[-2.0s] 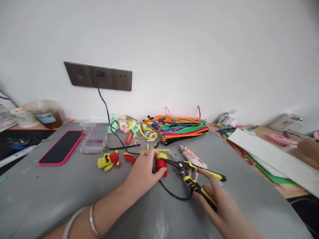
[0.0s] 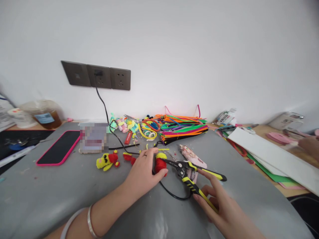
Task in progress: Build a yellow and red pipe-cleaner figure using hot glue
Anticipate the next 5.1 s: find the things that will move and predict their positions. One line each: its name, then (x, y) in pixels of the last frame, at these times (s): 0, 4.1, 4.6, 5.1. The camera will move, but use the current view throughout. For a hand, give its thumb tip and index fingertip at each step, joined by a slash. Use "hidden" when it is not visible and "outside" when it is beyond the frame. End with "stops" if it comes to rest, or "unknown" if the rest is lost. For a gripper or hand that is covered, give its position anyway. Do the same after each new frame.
yellow pipe-cleaner figure with red hat: (107, 161) (130, 129) (129, 130) (133, 131)
left hand: (163, 169)/(160, 152) (140, 135)/(131, 129) (136, 132)/(130, 127) (139, 134)/(136, 130)

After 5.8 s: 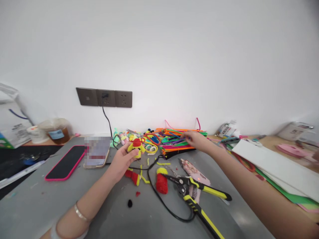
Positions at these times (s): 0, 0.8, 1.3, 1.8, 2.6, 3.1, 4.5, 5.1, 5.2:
right hand: (186, 138)/(181, 139) (171, 134)/(164, 129) (173, 127)/(172, 127) (173, 126)/(169, 126) (170, 134)/(168, 134) (169, 133)/(162, 130) (167, 130)/(166, 126) (175, 117)/(173, 120) (175, 119)/(172, 120)

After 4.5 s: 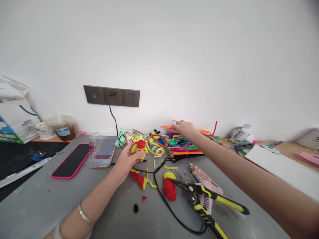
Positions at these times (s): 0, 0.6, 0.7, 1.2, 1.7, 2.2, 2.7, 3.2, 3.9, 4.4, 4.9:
right hand: (174, 131)/(173, 127) (184, 118)/(181, 120) (184, 120)/(180, 121) (176, 123)/(177, 123) (169, 135)/(166, 136) (166, 136)/(165, 132) (166, 135)/(166, 132) unknown

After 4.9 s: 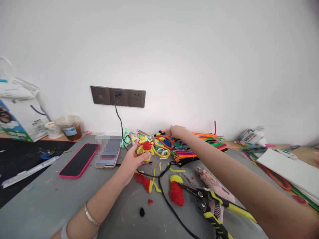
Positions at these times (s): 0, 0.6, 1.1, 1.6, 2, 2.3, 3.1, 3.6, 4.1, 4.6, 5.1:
right hand: (169, 136)/(169, 133) (179, 113)/(177, 113) (174, 131)/(175, 130) (176, 138)/(176, 136) (174, 140)/(173, 137) (173, 137)/(172, 132) (176, 139)/(175, 136) (178, 136)/(178, 131) (181, 138)/(181, 135) (181, 140)/(180, 136) (180, 136)/(180, 130)

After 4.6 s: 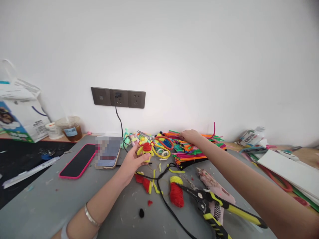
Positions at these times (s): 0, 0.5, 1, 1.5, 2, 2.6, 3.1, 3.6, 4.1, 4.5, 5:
yellow pipe-cleaner figure with red hat: (146, 151) (145, 151) (146, 151) (146, 151) (146, 151) (145, 151) (146, 151) (146, 151) (145, 151) (146, 152) (153, 156)
long red pipe cleaner: hidden hidden hidden hidden (178, 127) (181, 134) (182, 135) (184, 129) (190, 134) (196, 118) (208, 134)
left hand: (153, 153)/(148, 146) (153, 153)/(148, 146) (153, 153)/(149, 146) (153, 153)/(148, 146) (153, 153)/(149, 146) (153, 153)/(149, 146) (153, 153)/(149, 146) (153, 153)/(149, 146) (152, 153)/(149, 146) (153, 154)/(149, 146) (158, 159)/(155, 151)
right hand: (181, 141)/(180, 137) (180, 136)/(180, 131) (179, 141)/(178, 138) (179, 143)/(177, 140) (179, 135)/(178, 130) (183, 140)/(183, 137) (184, 140)/(183, 136) (186, 140)/(185, 134) (184, 139)/(183, 135) (194, 120)/(190, 122) (196, 140)/(191, 133)

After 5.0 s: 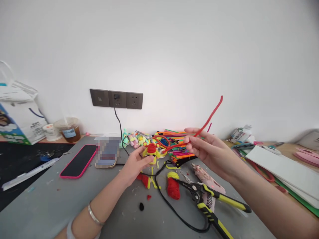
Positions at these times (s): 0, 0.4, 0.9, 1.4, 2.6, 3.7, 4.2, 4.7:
yellow pipe-cleaner figure with red hat: (151, 153) (157, 160) (157, 161) (156, 162) (163, 170) (167, 177) (166, 175) (150, 153)
long red pipe cleaner: (199, 131) (232, 157) (249, 170) (245, 200) (248, 178) (171, 139) (153, 130) (122, 126)
left hand: (156, 156)/(153, 149) (161, 162)/(158, 157) (161, 167)/(161, 158) (161, 167)/(161, 158) (169, 180)/(168, 167) (171, 197)/(169, 171) (171, 191)/(170, 171) (158, 158)/(152, 148)
right hand: (189, 137)/(185, 131) (221, 168)/(212, 173) (192, 167)/(194, 165) (177, 177)/(179, 180) (184, 176)/(185, 175) (174, 174)/(175, 179) (173, 173)/(172, 179) (185, 168)/(179, 166)

